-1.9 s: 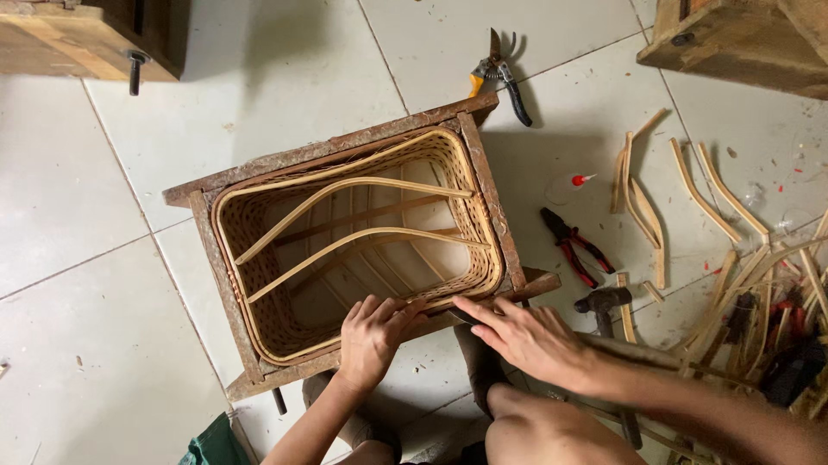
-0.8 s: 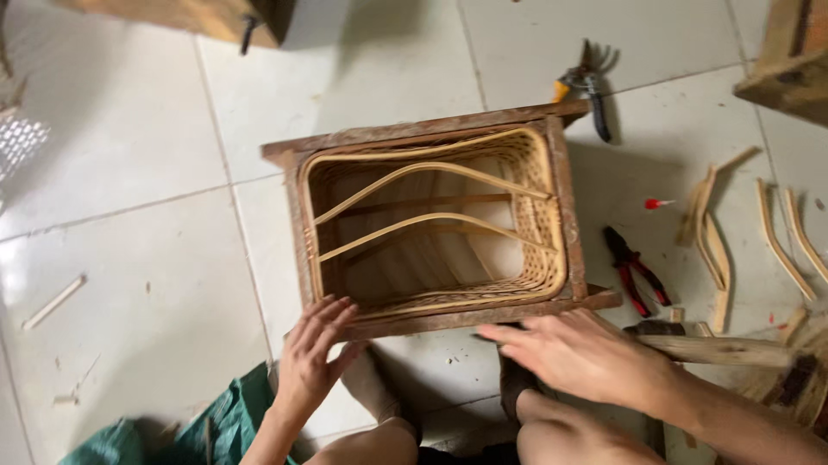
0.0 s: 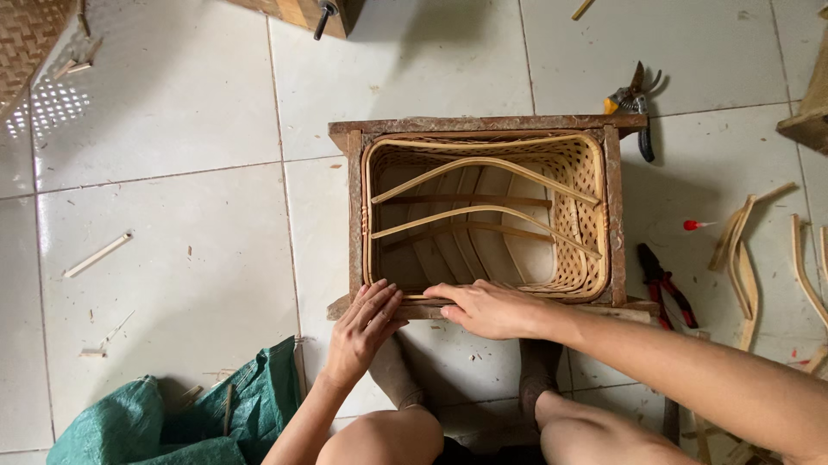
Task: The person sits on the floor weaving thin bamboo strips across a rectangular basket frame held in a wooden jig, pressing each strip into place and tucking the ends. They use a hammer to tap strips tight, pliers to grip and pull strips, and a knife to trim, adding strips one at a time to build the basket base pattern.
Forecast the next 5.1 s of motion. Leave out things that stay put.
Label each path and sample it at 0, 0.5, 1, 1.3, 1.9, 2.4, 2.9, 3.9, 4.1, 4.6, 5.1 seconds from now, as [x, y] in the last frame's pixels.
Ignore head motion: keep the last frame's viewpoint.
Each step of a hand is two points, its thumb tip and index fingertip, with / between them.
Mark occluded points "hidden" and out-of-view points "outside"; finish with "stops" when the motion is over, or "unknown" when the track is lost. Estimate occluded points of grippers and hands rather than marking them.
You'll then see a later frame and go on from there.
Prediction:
knife with a long wooden handle: [580, 311] [417, 302] [402, 300] [400, 301] [394, 299] [498, 373] [493, 414] [703, 142] [692, 142] [676, 99] [680, 109]
left hand: [402, 320]/[399, 291] [397, 319]/[382, 284] [397, 319]/[386, 283] [397, 320]/[383, 282] [395, 320]/[383, 281] [390, 321]/[382, 283] [390, 323]/[382, 289] [465, 156]/[482, 135] [462, 150]/[467, 146] stops
right hand: [443, 312]/[427, 291] [425, 315]/[411, 288] [414, 308]/[408, 294] [411, 310]/[409, 294] [406, 306]/[411, 298] [395, 321]/[404, 288] [402, 342]/[404, 293] [602, 141]/[611, 140] [591, 148]/[602, 143] [579, 140]/[583, 134] [578, 142]/[600, 135]

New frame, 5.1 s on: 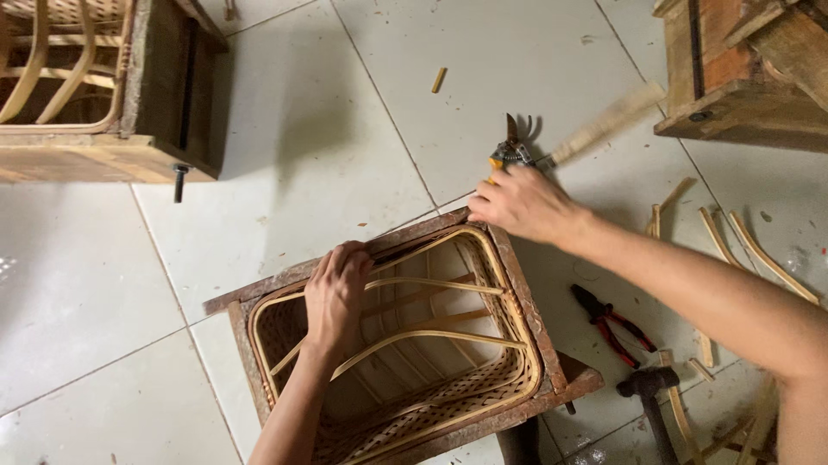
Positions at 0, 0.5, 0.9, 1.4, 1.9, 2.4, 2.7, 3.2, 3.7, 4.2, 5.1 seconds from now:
knife with a long wooden handle: [550, 161] [543, 147] [547, 158] [383, 207] [328, 204] [368, 266] [370, 268] [374, 269] [499, 359] [586, 423] [579, 415]
thin curved bamboo strip: [659, 254] [659, 254] [659, 254] [659, 254] [659, 254] [659, 254] [659, 254] [659, 254] [659, 254] [659, 254] [769, 263]
left hand: [364, 262]/[364, 254] [364, 263]/[362, 258] [318, 268]/[322, 255] [264, 319]/[249, 296] [260, 315]/[232, 300] [272, 290]/[267, 291] [270, 295]/[267, 286] [271, 298]/[268, 286] [312, 353]/[290, 330] [459, 447]/[467, 404] [475, 436]/[458, 393]
right hand: [471, 215]/[490, 202] [470, 217]/[480, 208] [467, 213]/[477, 202] [324, 251]/[332, 239] [288, 254]/[287, 241] [330, 260]/[326, 258] [335, 269]/[327, 268] [338, 272]/[334, 272] [450, 250]/[451, 241] [567, 356]/[570, 360] [807, 267]/[814, 268]

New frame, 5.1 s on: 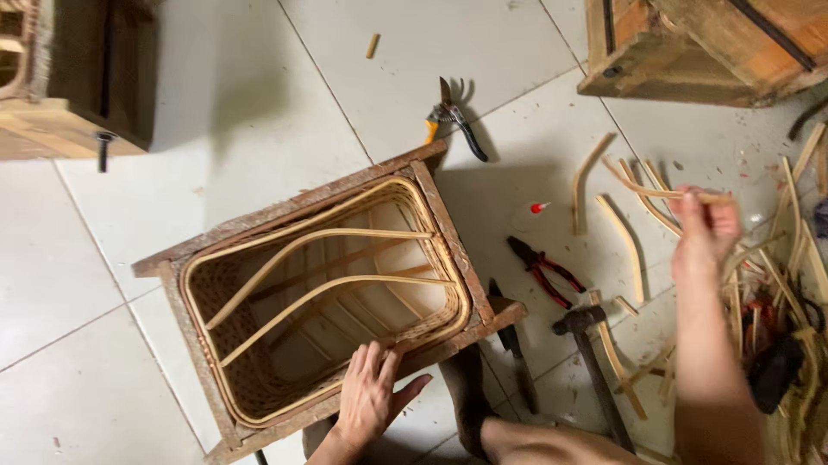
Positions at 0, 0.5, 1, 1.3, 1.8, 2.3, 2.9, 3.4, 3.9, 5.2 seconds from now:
wooden jig holding a woven basket: [326, 300] [326, 300] [326, 300] [326, 303] [299, 306] [311, 338] stops
red and black pliers: [541, 267] [541, 267] [541, 267] [541, 267] [541, 267] [537, 266] [440, 294] [367, 254] [368, 256] [329, 254]
thin curved bamboo strip: [662, 194] [606, 276] [566, 325] [551, 345] stops
left hand: [416, 369]/[398, 331] [330, 289]/[349, 259] [224, 370]/[268, 327] [219, 399]/[243, 366] [291, 419]/[290, 390] [338, 424]/[335, 428] [332, 212]/[328, 196] [328, 209]/[332, 195] [328, 213]/[332, 194] [275, 217]/[278, 203]
right hand: [690, 193]/[695, 193] [586, 191]/[573, 180] [528, 314]/[531, 304] [480, 350]/[479, 325] [438, 269]/[437, 242] [541, 291]/[558, 255] [437, 318]/[418, 306] [360, 263]/[371, 268] [359, 259]/[365, 267] [328, 260]/[339, 265]

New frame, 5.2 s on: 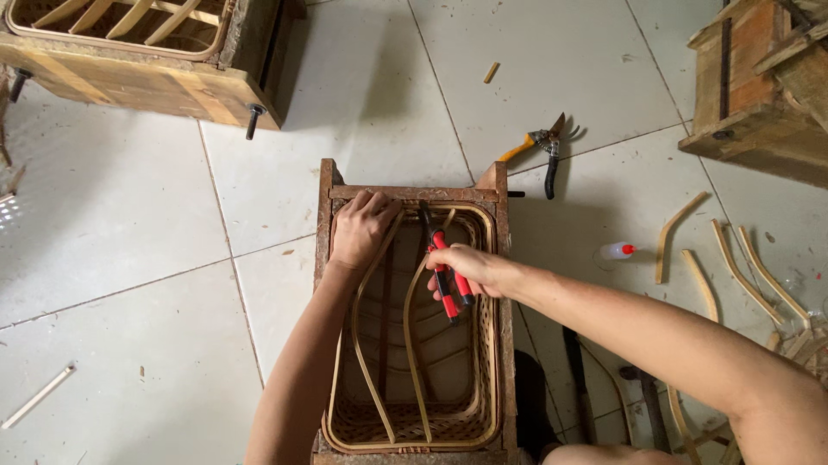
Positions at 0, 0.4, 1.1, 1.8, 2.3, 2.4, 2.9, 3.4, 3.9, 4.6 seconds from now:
wooden jig holding a woven basket: [413, 325] [413, 325] [413, 325] [413, 325] [413, 325] [413, 325] [433, 273] [430, 273] [460, 297] [460, 297]
red and black pliers: [441, 258] [444, 260] [425, 255] [620, 340] [625, 330] stops
short bent bamboo strip: [705, 287] [705, 287] [705, 287] [705, 287] [705, 287] [705, 287] [705, 287] [717, 312] [808, 347] [543, 291]
left hand: [391, 215]/[396, 203] [387, 207]/[394, 201] [337, 210]/[290, 181] outside outside outside [690, 428]/[760, 424] [442, 335]/[459, 315] [494, 396]/[492, 363] [505, 407]/[506, 369]
right hand: [431, 263]/[437, 270] [432, 265]/[439, 272] [427, 267]/[417, 265] [606, 353]/[633, 331] [580, 328]/[590, 303] [557, 287]/[565, 259] [503, 199]/[499, 189] [699, 332]/[721, 324] [794, 326]/[804, 330] [535, 215]/[518, 221]

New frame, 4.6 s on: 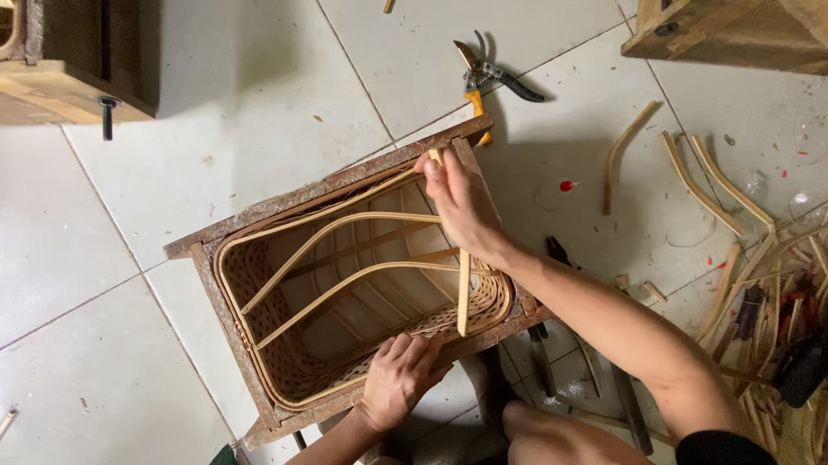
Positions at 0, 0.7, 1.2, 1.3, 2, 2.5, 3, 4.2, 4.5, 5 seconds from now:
long arched bamboo strip: [330, 226] [330, 226] [330, 226] [330, 226] [330, 226] [330, 213] [346, 229] [351, 237] stops
short bent bamboo strip: [463, 245] [456, 246] [453, 246] [453, 246] [453, 229] [450, 228] [452, 238] [461, 243] [459, 244] [450, 260]
left hand: [442, 370]/[437, 332] [442, 351]/[427, 326] [374, 189]/[368, 168] [373, 188]/[365, 169] [391, 254]/[390, 255] [343, 215]/[358, 195] [362, 216]/[366, 207] [370, 180]/[365, 174] [369, 178]/[366, 174] [361, 188]/[361, 179]
right hand: [434, 163]/[422, 173] [414, 170]/[415, 176] [402, 168]/[405, 174] [401, 167]/[405, 171] [410, 163]/[415, 169] [406, 162]/[413, 164] [407, 167]/[413, 175] [421, 181]/[421, 160] [420, 186]/[417, 161] [398, 190]/[404, 209]

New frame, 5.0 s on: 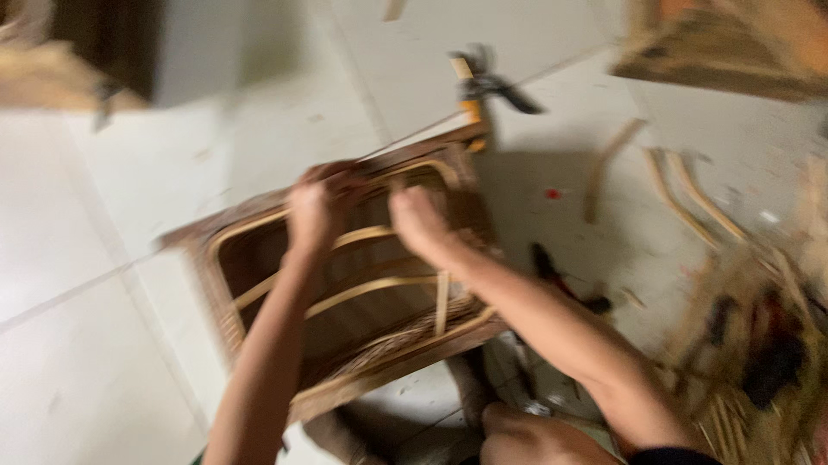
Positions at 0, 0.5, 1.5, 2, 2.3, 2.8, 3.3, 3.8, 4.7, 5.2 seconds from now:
short bent bamboo strip: [600, 163] [610, 164] [412, 263] [416, 258] [414, 257] [402, 269] [404, 258] stops
short curved bamboo strip: [670, 203] [670, 203] [670, 203] [670, 203] [670, 203] [670, 203] [670, 203] [657, 194] [370, 265] [381, 266]
left hand: [358, 190]/[359, 181] [364, 362]/[352, 335] [395, 374]/[385, 344] [331, 259]/[339, 229] [343, 188]/[342, 178] [334, 195]/[339, 183] [275, 225]/[279, 219] [284, 210]/[282, 205] [309, 197]/[305, 190] [307, 198]/[306, 190]
right hand: [393, 193]/[398, 213] [589, 174]/[590, 164] [379, 163]/[363, 178] [383, 193]/[374, 194] [385, 206]/[380, 179] [357, 207]/[358, 217] [570, 139]/[567, 129] [620, 139]/[615, 150] [347, 181]/[341, 188] [340, 211]/[338, 194]

